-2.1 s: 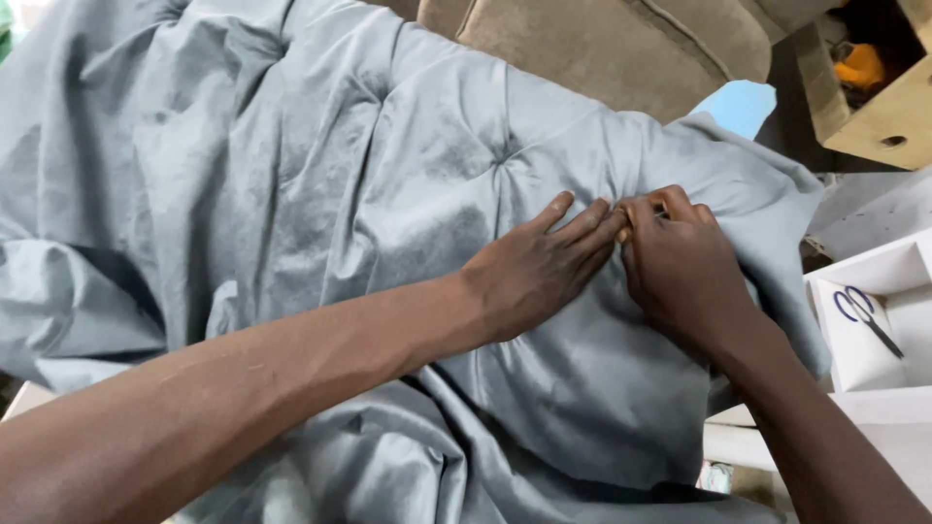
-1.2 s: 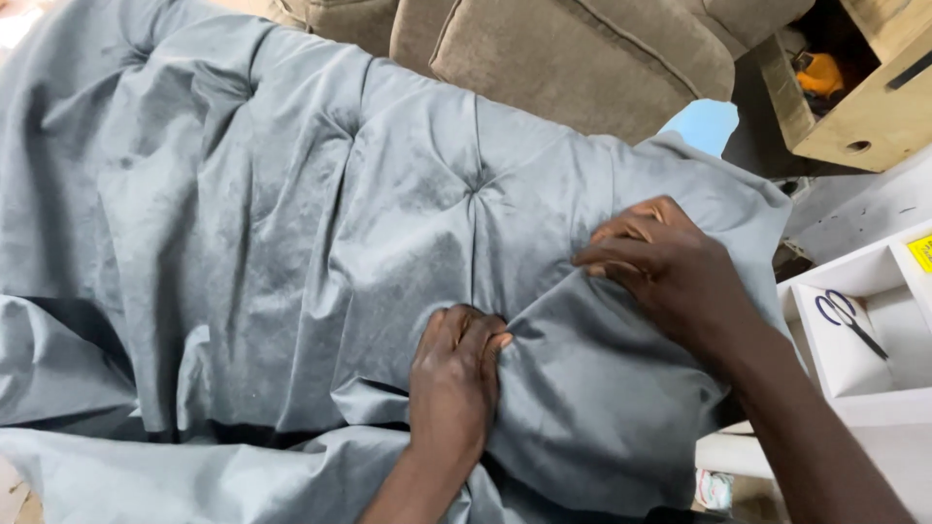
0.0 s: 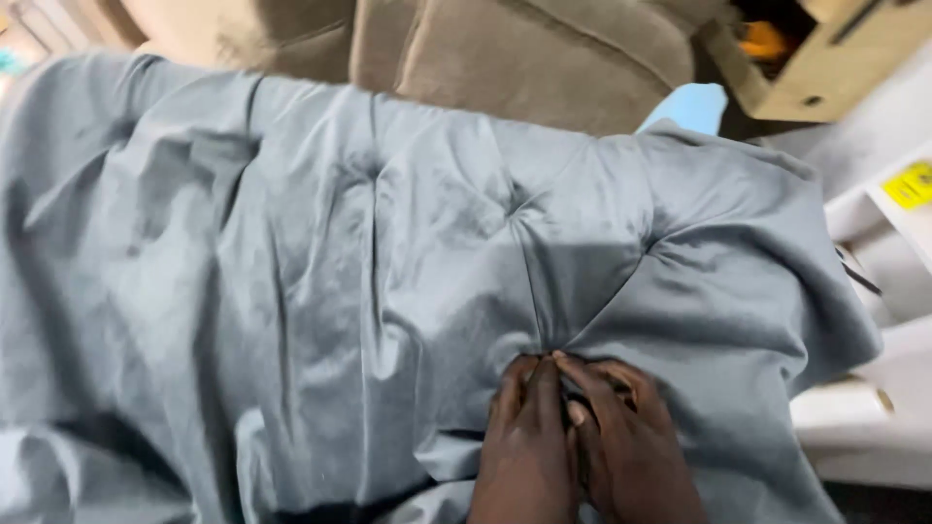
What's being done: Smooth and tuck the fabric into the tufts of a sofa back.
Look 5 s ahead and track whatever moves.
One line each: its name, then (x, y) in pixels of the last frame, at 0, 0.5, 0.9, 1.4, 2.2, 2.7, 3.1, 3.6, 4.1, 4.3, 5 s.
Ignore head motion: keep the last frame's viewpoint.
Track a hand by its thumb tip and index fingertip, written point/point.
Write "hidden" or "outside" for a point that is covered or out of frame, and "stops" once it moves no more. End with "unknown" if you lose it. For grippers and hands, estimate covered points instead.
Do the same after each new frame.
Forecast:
grey-blue velvet fabric: (386, 320) (364, 296) (374, 301) (371, 288) (385, 293) (351, 294) (356, 292) (365, 291) (349, 287) (355, 287) (367, 289)
left hand: (571, 407)/(555, 351) (491, 185)/(486, 204) (511, 209)/(495, 222) (518, 225)/(505, 238) (534, 285)/(515, 238) (485, 253)/(479, 226) (423, 351)/(406, 322) (409, 338)/(400, 340) (385, 336)/(383, 315) (396, 329)/(397, 331) (395, 348)/(397, 338)
right hand: (576, 401)/(562, 352) (543, 416)/(543, 360) (538, 395)/(540, 351) (534, 390)/(529, 363) (505, 411)/(532, 394) (545, 312)/(531, 291) (489, 222)/(475, 217) (487, 220)/(493, 235) (494, 225)/(484, 223) (486, 226)/(488, 230) (502, 246)/(514, 216)

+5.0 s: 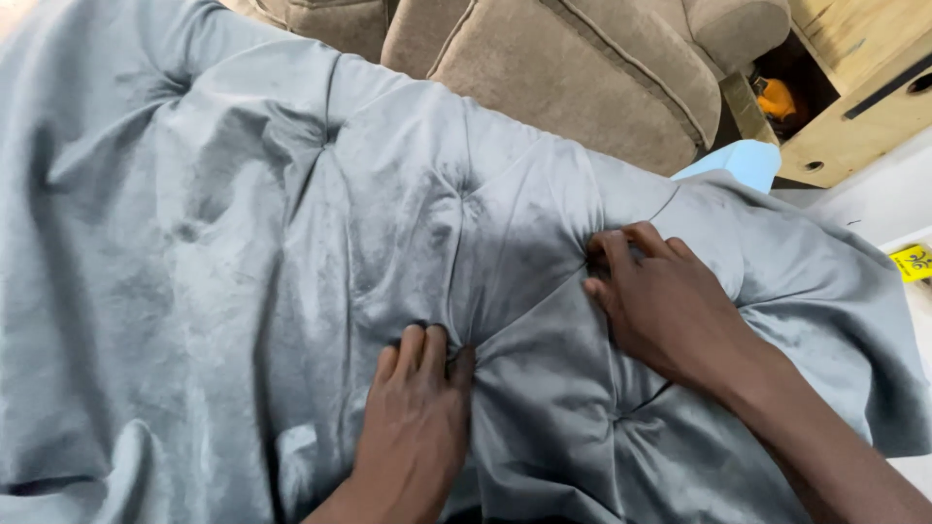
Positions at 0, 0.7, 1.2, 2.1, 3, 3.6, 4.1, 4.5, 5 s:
grey-blue velvet fabric: (437, 313) (427, 313) (429, 318) (467, 309) (440, 306) (456, 301) (416, 285) (378, 289) (369, 294)
left hand: (466, 383)/(464, 370) (465, 366)/(460, 362) (466, 393)/(460, 367) (441, 378)/(452, 348) (453, 384)/(454, 346) (472, 389)/(465, 362) (482, 364)/(476, 369) (465, 358)/(472, 374) (362, 352)/(345, 348)
right hand: (586, 290)/(598, 259) (535, 330)/(597, 255) (616, 292)/(601, 252) (596, 460)/(606, 404) outside (585, 465)/(617, 415) (609, 395)/(613, 374) (475, 329)/(457, 283) (484, 280)/(474, 241)

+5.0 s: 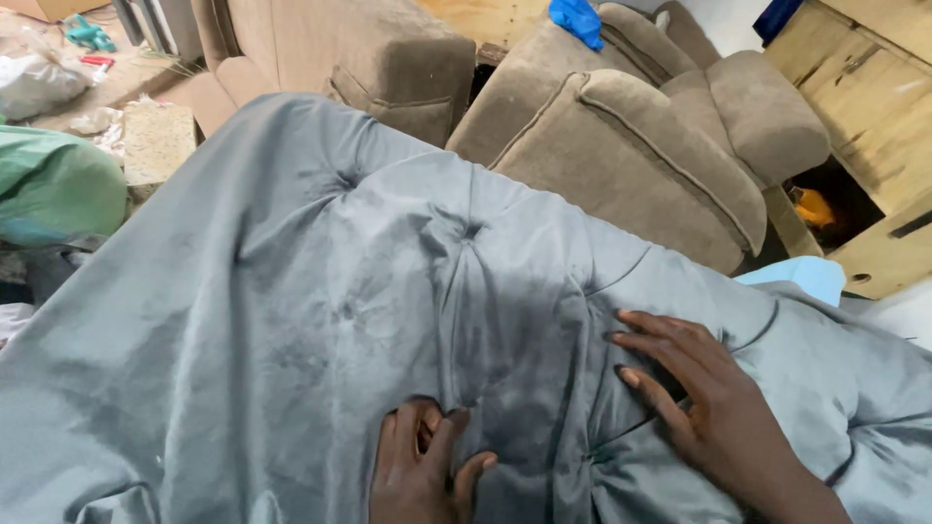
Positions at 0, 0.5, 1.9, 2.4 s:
grey-blue velvet fabric: (502, 378) (509, 365) (534, 372) (550, 358)
left hand: (491, 435)/(464, 428) (453, 433)/(455, 430) (582, 369)/(574, 361) (594, 353)/(584, 349)
right hand: (625, 377)/(611, 339) (633, 338)/(619, 305) outside/(558, 513) (565, 492)/(573, 462)

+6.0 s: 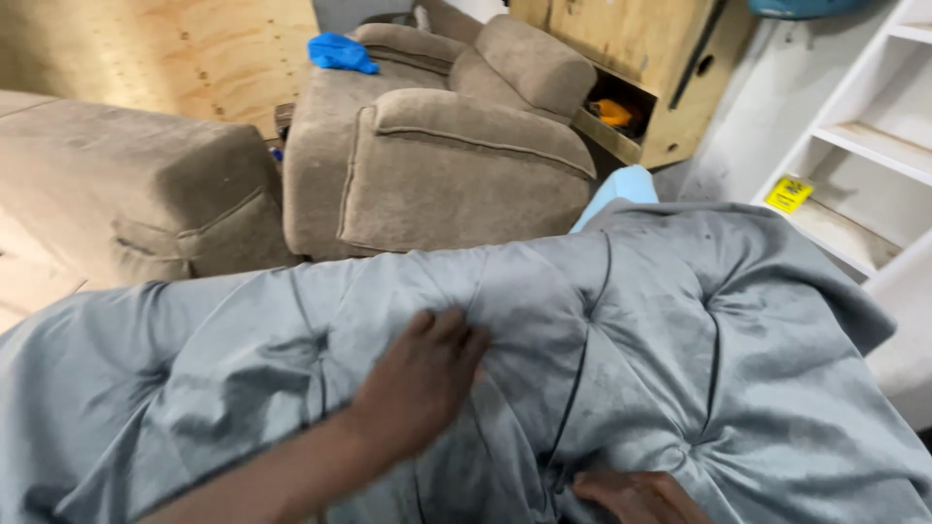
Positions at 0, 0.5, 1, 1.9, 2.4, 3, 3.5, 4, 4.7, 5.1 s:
grey-blue velvet fabric: (473, 400) (470, 420) (427, 423) (422, 459) (419, 457) (409, 446) (406, 441) (412, 444) (413, 499) (491, 408)
left hand: (482, 372)/(470, 348) (489, 377)/(473, 365) (453, 491)/(451, 482) outside/(412, 500) (429, 452)/(427, 462) (425, 459)/(420, 468) (447, 398)/(439, 389) (457, 361)/(456, 368) outside (383, 487)/(382, 481)

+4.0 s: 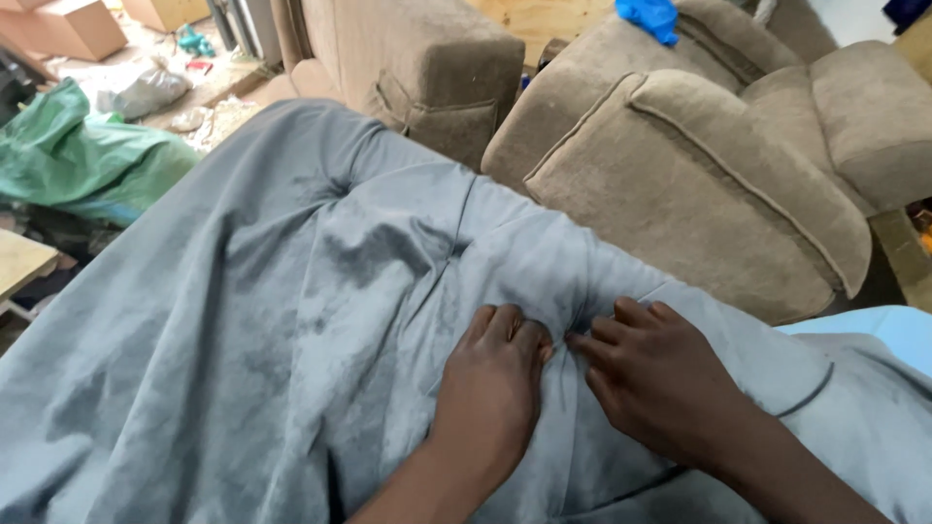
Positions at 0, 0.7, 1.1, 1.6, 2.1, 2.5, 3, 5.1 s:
grey-blue velvet fabric: (459, 386) (428, 427) (545, 416) (753, 458) (668, 495) (501, 433) (466, 408) (437, 405)
left hand: (547, 351)/(542, 357) (377, 436)/(381, 414) (416, 397)/(419, 392) unknown
right hand: (586, 367)/(577, 357) (583, 345)/(597, 360) (590, 368)/(600, 387) (683, 394)/(674, 374) (646, 393)/(640, 376) (652, 354)/(648, 366) (599, 344)/(582, 333) (589, 338)/(577, 321)

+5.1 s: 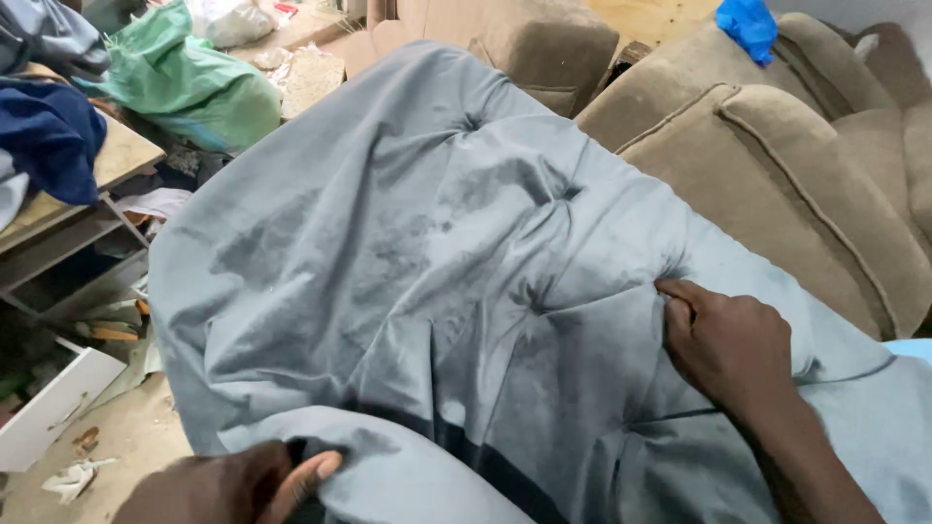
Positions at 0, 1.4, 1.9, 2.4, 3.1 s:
grey-blue velvet fabric: (539, 327) (539, 343) (541, 352) (540, 341) (548, 344)
left hand: (333, 442)/(258, 504) (565, 398)/(551, 324) (571, 402)/(549, 329) (574, 405)/(552, 326) (567, 408)/(557, 326)
right hand: (678, 304)/(663, 290) (686, 300)/(661, 295) (654, 363)/(656, 337) (621, 461)/(627, 440) (629, 454)/(633, 440)

